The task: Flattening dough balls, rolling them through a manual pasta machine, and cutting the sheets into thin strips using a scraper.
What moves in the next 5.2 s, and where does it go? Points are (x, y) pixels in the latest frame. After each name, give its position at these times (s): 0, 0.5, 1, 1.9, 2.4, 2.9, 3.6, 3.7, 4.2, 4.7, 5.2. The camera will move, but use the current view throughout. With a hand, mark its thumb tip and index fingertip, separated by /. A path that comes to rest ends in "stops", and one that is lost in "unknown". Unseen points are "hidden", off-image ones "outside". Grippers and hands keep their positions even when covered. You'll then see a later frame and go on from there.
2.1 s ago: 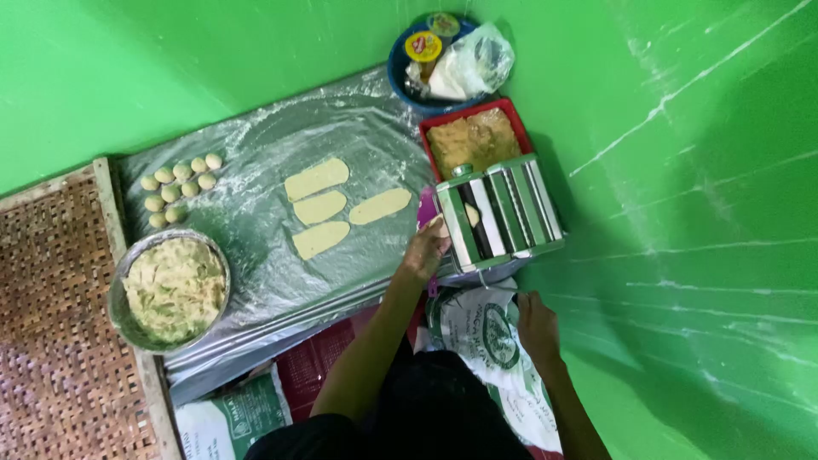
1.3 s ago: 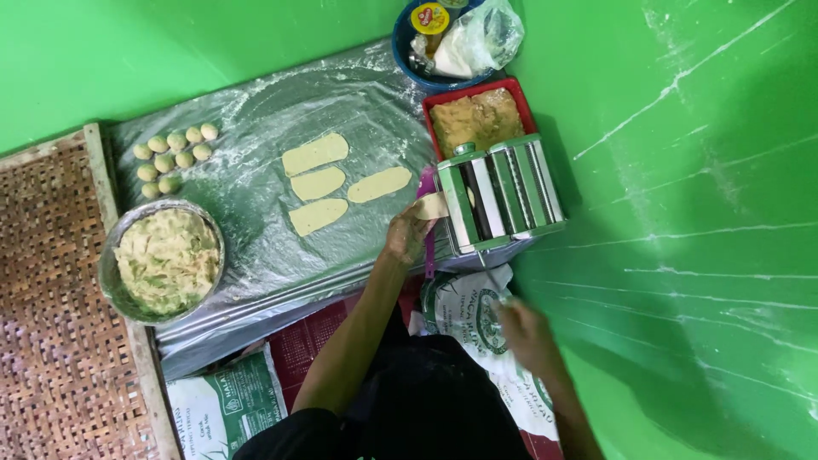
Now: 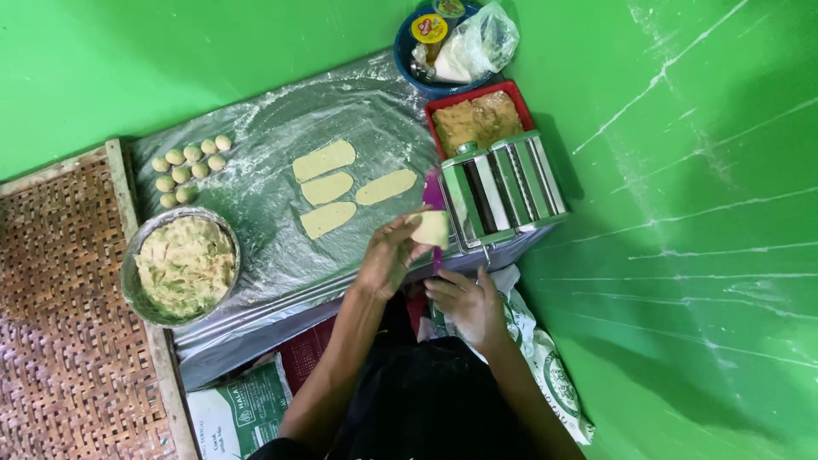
flat oval dough sheet: (429, 229) (442, 255) (385, 218) (359, 198) (405, 176) (407, 177) (404, 173) (403, 161) stops
left hand: (419, 218)/(427, 211) (413, 243)/(421, 236) (338, 212)/(346, 209) (311, 182)/(329, 183) (376, 175)/(370, 169) (372, 172)/(368, 169) (355, 176)/(356, 167) (354, 173)/(357, 164) (337, 176)/(332, 161) (324, 188)/(317, 166) (329, 218)/(320, 191)
right hand: (481, 270)/(438, 272) (480, 244)/(472, 244) (396, 202)/(400, 195) (325, 161)/(327, 157) (403, 151)/(403, 149) (415, 154)/(413, 151) (406, 151)/(408, 138) (379, 169)/(382, 148) (375, 174)/(379, 151) (340, 174)/(338, 151) (328, 224)/(325, 196)

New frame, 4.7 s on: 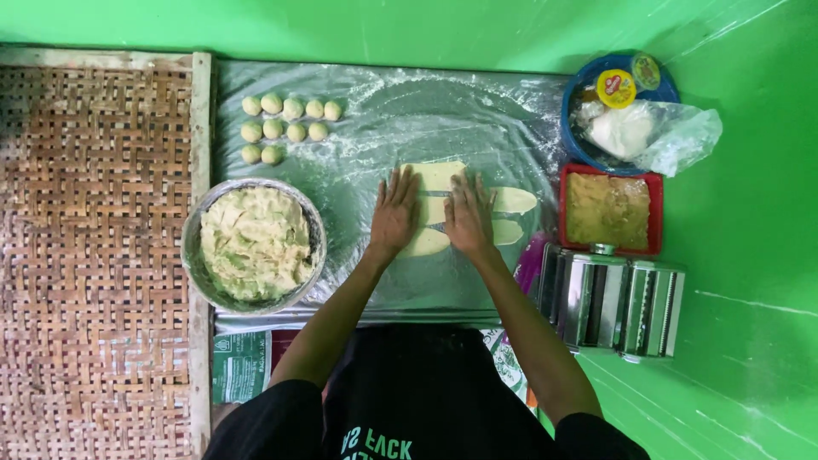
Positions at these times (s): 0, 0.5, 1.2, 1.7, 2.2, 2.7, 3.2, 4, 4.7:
small piece of dough: (272, 155) (272, 155) (272, 155) (272, 155) (272, 155) (245, 146) (249, 192) (261, 210) (269, 208)
left hand: (419, 204)/(420, 176) (418, 245)/(419, 212) (397, 265)/(394, 237) (338, 265)/(335, 255) (261, 229)/(265, 224) (247, 224)/(257, 220) (253, 182)/(269, 200) (273, 207)/(280, 207) (272, 196)/(281, 199)
right hand: (444, 199)/(453, 173) (418, 255)/(423, 221) (419, 249)/(422, 227) (352, 215)/(350, 207) (252, 159)/(248, 141) (244, 154)/(242, 134) (256, 210)/(248, 180) (256, 225)/(230, 193) (250, 220)/(230, 190)

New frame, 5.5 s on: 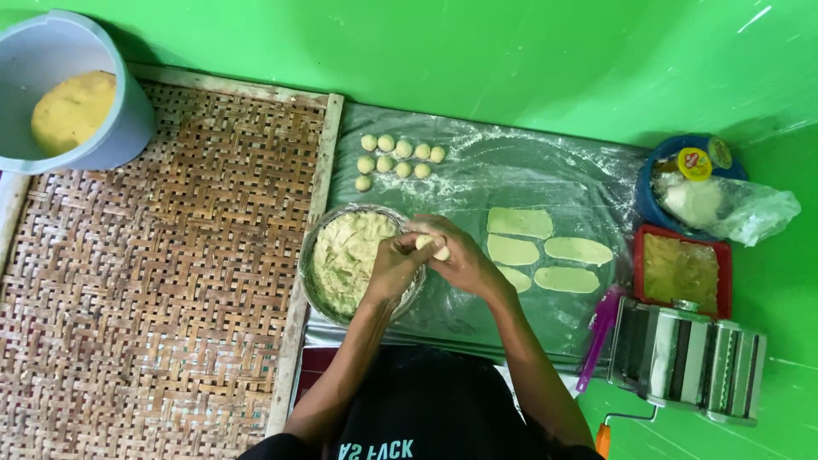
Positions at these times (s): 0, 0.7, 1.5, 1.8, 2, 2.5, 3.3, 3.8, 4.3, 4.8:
small piece of dough: (432, 247) (427, 234) (431, 243) (429, 239) (431, 243) (442, 255) (489, 291) (542, 343) (573, 352) (621, 335)
left hand: (444, 242)/(441, 240) (441, 233)/(430, 235) (443, 253)/(434, 257) (446, 242)/(437, 249) (452, 251)/(446, 244) (460, 256)/(456, 254) (522, 295)/(515, 298) (612, 376)/(600, 374) (657, 407)/(637, 396) (664, 373)/(667, 354)
right hand: (422, 257)/(411, 226) (441, 232)/(436, 228) (443, 237)/(441, 243) (434, 258)/(431, 228) (431, 265)/(428, 237) (430, 271)/(424, 249) (499, 311)/(497, 289) (566, 388)/(572, 364) (648, 412)/(644, 389) (679, 370)/(681, 369)

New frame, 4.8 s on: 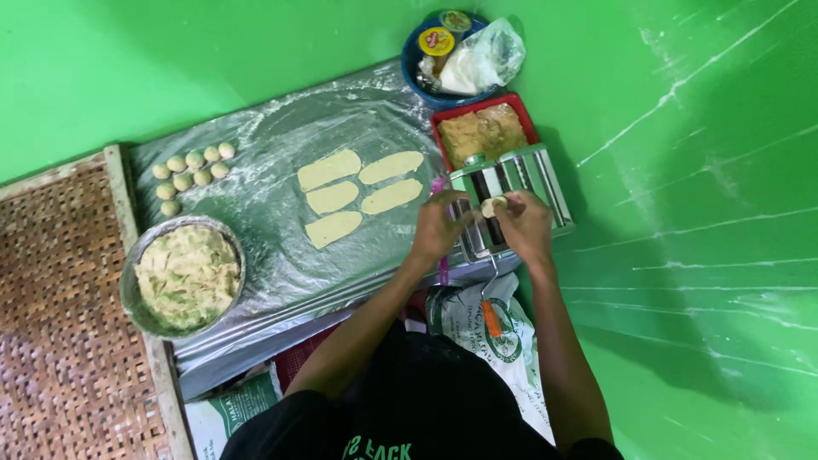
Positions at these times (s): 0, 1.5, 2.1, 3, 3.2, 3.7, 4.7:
small piece of dough: (493, 206) (480, 200) (475, 206) (466, 205) (467, 207) (460, 214) (447, 215)
pasta machine crank with orange grip: (486, 299) (479, 312) (542, 289) (452, 311) (484, 311) (530, 288) (546, 296)
left hand: (475, 215)/(470, 197) (484, 211)/(487, 183) (444, 197)/(474, 205) (452, 216)/(463, 214) (448, 220)/(456, 216) (447, 207)/(457, 212) (439, 209)/(445, 209)
right hand: (494, 206)/(499, 203) (470, 325)/(477, 341) (536, 298)/(546, 314) (437, 322)/(450, 343) (476, 334)/(478, 337) (525, 294)/(533, 307) (541, 310)/(547, 329)

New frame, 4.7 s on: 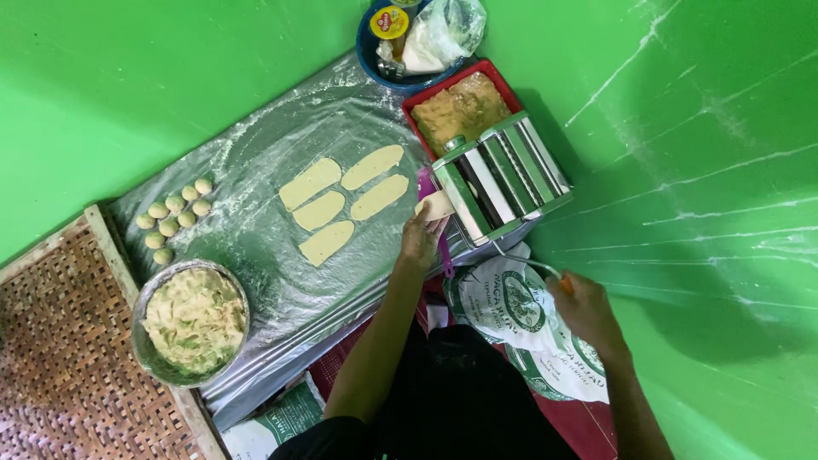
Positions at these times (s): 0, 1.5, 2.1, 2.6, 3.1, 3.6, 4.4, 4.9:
small piece of dough: (436, 206) (445, 239) (474, 197) (469, 199) (469, 198) (469, 195) stops
pasta machine crank with orange grip: (550, 270) (481, 294) (481, 294) (481, 294) (481, 294) (452, 309) (516, 268) (503, 280)
left hand: (426, 202)/(433, 199) (411, 232)/(424, 232) (433, 212)/(429, 191) (469, 197)/(481, 168) (469, 190)/(477, 183) (470, 187)/(476, 181) (467, 186)/(473, 179) (465, 183)/(470, 177)
right hand: (548, 285)/(559, 302) (495, 230)/(491, 220) (497, 175)/(495, 166) (480, 187)/(473, 175) (497, 282)/(514, 277) (442, 332)/(456, 337) (508, 277)/(519, 279) (453, 241)/(454, 205)

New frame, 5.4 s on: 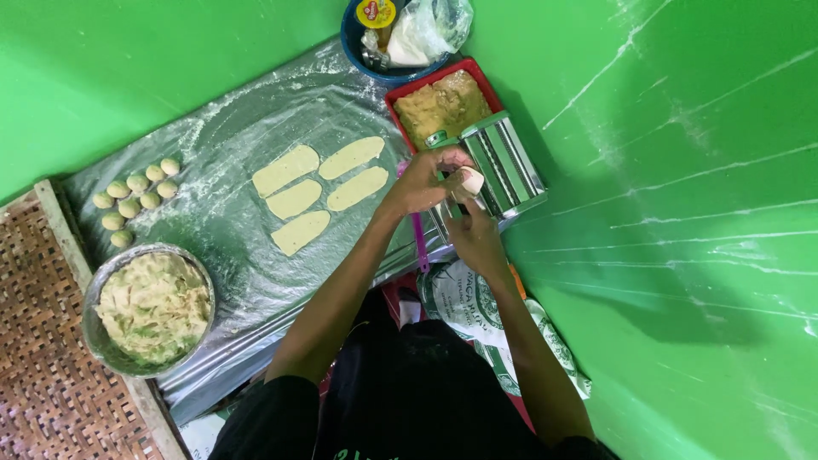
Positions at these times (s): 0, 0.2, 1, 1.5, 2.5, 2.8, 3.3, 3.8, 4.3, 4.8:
small piece of dough: (469, 180) (468, 179) (470, 178) (465, 183) (460, 182) (460, 185) (476, 177) (470, 174) (464, 180) (442, 186)
pasta machine crank with orange grip: (514, 271) (514, 271) (514, 271) (514, 271) (446, 290) (517, 266) (474, 264) (456, 272) (473, 254) (502, 232)
left hand: (469, 171)/(473, 166) (471, 170)/(475, 167) (470, 170)/(477, 163) (466, 172)/(471, 166) (460, 170)/(463, 163) (458, 176)/(464, 169) (480, 172)/(488, 166) (468, 171)/(480, 161) (437, 205)/(438, 178) (434, 196)/(430, 189)
right hand: (446, 224)/(454, 203) (448, 216)/(449, 194) (442, 213)/(448, 197) (483, 263)/(484, 266) (433, 299)/(442, 313) (516, 272)/(525, 291) (462, 272)/(464, 286) (435, 301)/(451, 318) (467, 307)/(480, 323) (510, 254)/(515, 270)

